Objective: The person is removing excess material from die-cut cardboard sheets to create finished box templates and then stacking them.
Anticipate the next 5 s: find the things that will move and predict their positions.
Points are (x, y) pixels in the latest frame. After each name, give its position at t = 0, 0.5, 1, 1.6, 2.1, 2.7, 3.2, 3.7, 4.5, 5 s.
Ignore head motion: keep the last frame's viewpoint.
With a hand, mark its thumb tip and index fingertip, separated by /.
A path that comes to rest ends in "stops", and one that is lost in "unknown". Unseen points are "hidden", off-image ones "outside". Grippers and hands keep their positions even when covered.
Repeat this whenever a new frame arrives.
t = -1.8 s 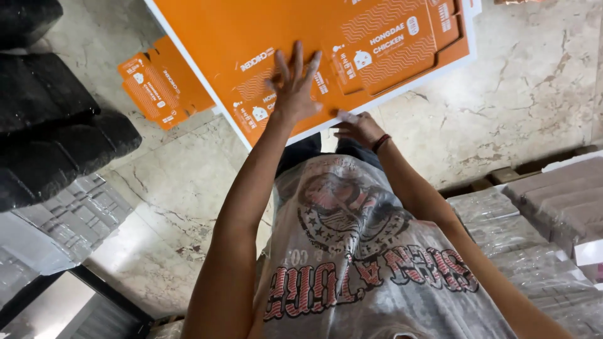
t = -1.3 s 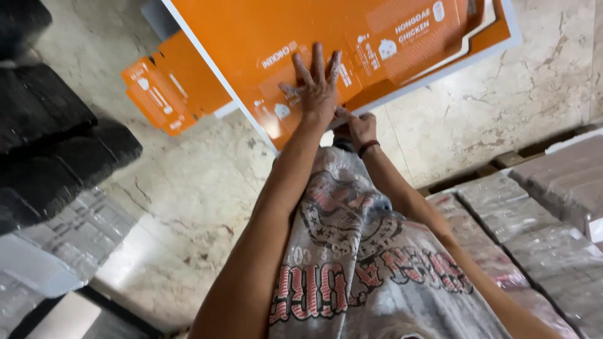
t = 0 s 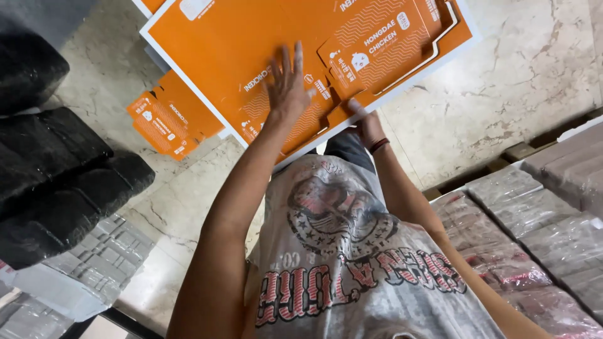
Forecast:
bundle of orange die-cut cardboard sheets with white borders: (306, 52) (311, 42) (312, 52) (309, 64) (314, 38) (320, 3) (307, 16) (300, 20) (308, 40) (302, 51)
left hand: (316, 94)/(302, 44) (311, 84)/(346, 40) (281, 133)/(265, 76) (279, 127)/(261, 77) (241, 125)/(240, 126) (241, 115)/(256, 116) (224, 109)/(250, 109) (221, 104)/(251, 115) (269, 147)/(277, 142) (258, 161)/(255, 154)
right hand: (345, 105)/(342, 102) (330, 91)/(327, 97) (315, 133)/(318, 138) (276, 162)/(282, 151) (299, 150)/(309, 159) (258, 118)/(273, 116) (221, 117)/(258, 106) (245, 109)/(266, 100) (307, 63)/(339, 66) (334, 85)/(347, 87)

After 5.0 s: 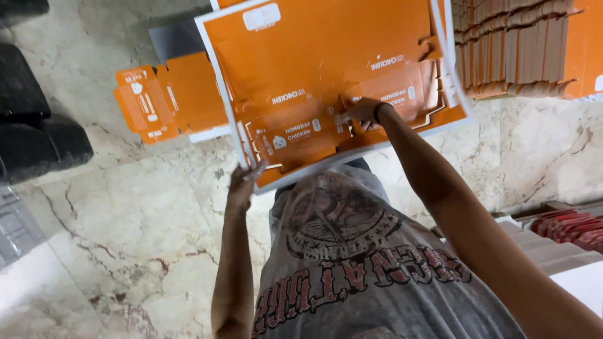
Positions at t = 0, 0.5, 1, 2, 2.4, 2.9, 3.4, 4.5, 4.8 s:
bundle of orange die-cut cardboard sheets with white borders: (330, 80) (338, 73) (332, 76) (330, 73) (334, 75) (339, 74) (328, 70) (350, 82) (344, 86)
left hand: (261, 158)/(256, 152) (331, 82)/(288, 55) (334, 77)/(289, 47) (351, 94)/(345, 106) (350, 79)/(353, 98) (338, 65)/(363, 83) (349, 103)/(340, 110) (392, 2)/outside (371, 17)/outside
right hand: (342, 118)/(350, 124) (336, 102)/(348, 118) (355, 80)/(356, 99) (357, 119)/(360, 125) (358, 71)/(375, 83) (358, 76)/(374, 84) (362, 72)/(374, 86) (387, 146)/(373, 147) (379, 145)/(371, 146)

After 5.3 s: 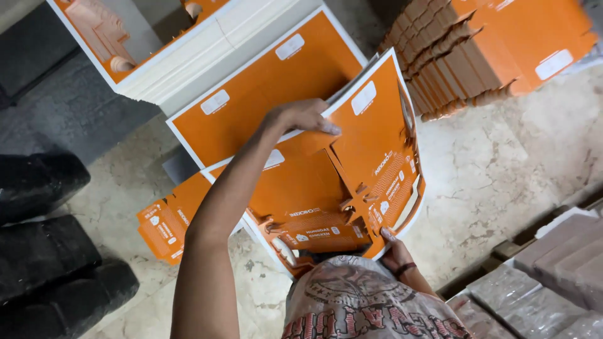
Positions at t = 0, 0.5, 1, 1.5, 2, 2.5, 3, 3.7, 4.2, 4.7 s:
bundle of orange die-cut cardboard sheets with white borders: (330, 174) (344, 166) (433, 96) (311, 142) (297, 153) (293, 145) (289, 139) (311, 125) (293, 130) (294, 126)
left hand: (338, 130)/(327, 123) (310, 106)/(305, 68) (258, 137)/(247, 99) (311, 224)/(319, 220) (261, 265)/(245, 263) (264, 254)/(246, 252) (311, 173)/(300, 158) (379, 126)/(401, 107) (369, 98)/(376, 74) (373, 142)/(371, 118)
right hand: (380, 223)/(374, 222) (409, 209)/(409, 205) (562, 183)/(547, 170) (279, 92)/(268, 59) (417, 121)/(423, 120) (407, 139)/(410, 133) (404, 135)/(400, 138) (413, 114)/(405, 126) (409, 143)/(408, 137) (401, 136)/(401, 131)

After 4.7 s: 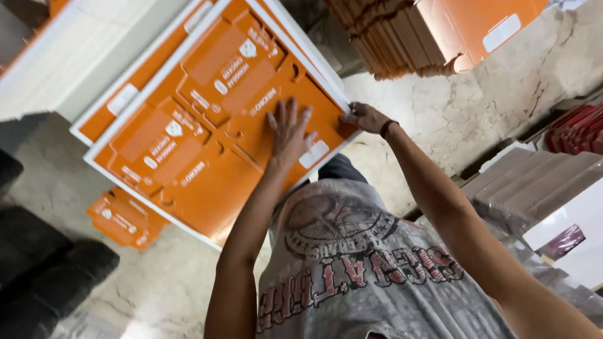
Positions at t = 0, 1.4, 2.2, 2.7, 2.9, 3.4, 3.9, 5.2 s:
bundle of orange die-cut cardboard sheets with white borders: (226, 122) (286, 127) (245, 124) (237, 119) (236, 119) (233, 119) (230, 124) (224, 141)
left hand: (313, 134)/(308, 107) (384, 75)/(395, 55) (313, 147)/(312, 122) (333, 137)/(323, 98) (335, 137)/(322, 97) (338, 119)/(306, 89) (328, 130)/(311, 92) (277, 170)/(298, 137)
right hand: (344, 119)/(346, 110) (361, 231)/(368, 233) (352, 132)/(362, 121) (342, 134)/(346, 123) (339, 134)/(345, 124) (349, 131)/(359, 132) (342, 136)/(360, 137) (291, 173)/(290, 179)

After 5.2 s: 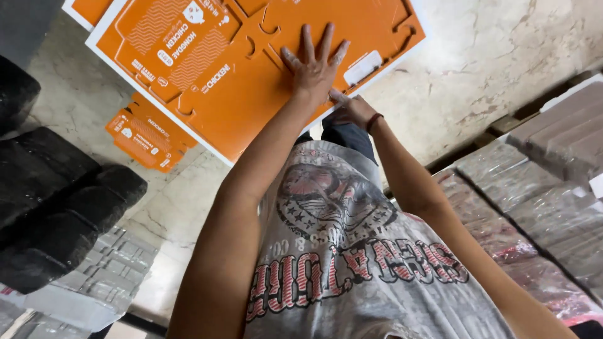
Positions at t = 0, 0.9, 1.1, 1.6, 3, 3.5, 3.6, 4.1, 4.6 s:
bundle of orange die-cut cardboard sheets with white borders: (254, 47) (268, 19) (275, 15) (253, 28) stops
bunch of flat orange box templates: hidden hidden hidden outside hidden (153, 228) (153, 231) (140, 162) (165, 119)
left hand: (318, 87)/(348, 42) (336, 80)/(345, 52) (364, 92)/(356, 49) (384, 105)/(378, 92) (236, 104)/(198, 79) (147, 275)/(135, 272) (148, 272)/(136, 269) (128, 201)/(118, 197) (150, 152)/(139, 152)
right hand: (334, 92)/(329, 102) (410, 42)/(402, 58) (422, 28)/(423, 40) (393, 45)/(373, 62) unknown

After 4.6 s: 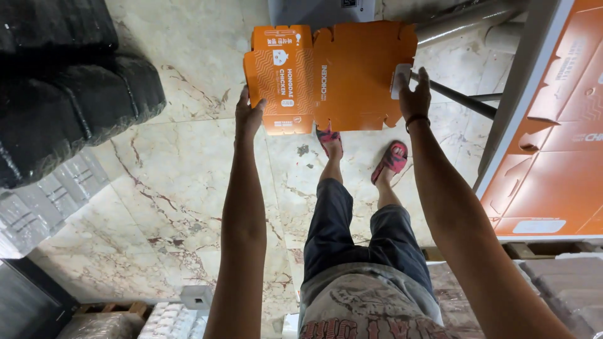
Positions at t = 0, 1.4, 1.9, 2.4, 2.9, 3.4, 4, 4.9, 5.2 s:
bundle of orange die-cut cardboard sheets with white borders: (561, 141) outside outside outside outside outside outside outside outside
bunch of flat orange box templates: (330, 80) (362, 92) stops
left hand: (264, 99)/(243, 86) (513, 230)/(486, 202) outside outside outside outside (591, 223)/outside (599, 204)/outside (560, 201)/outside
right hand: (399, 71)/(423, 65) outside outside outside outside outside outside outside outside

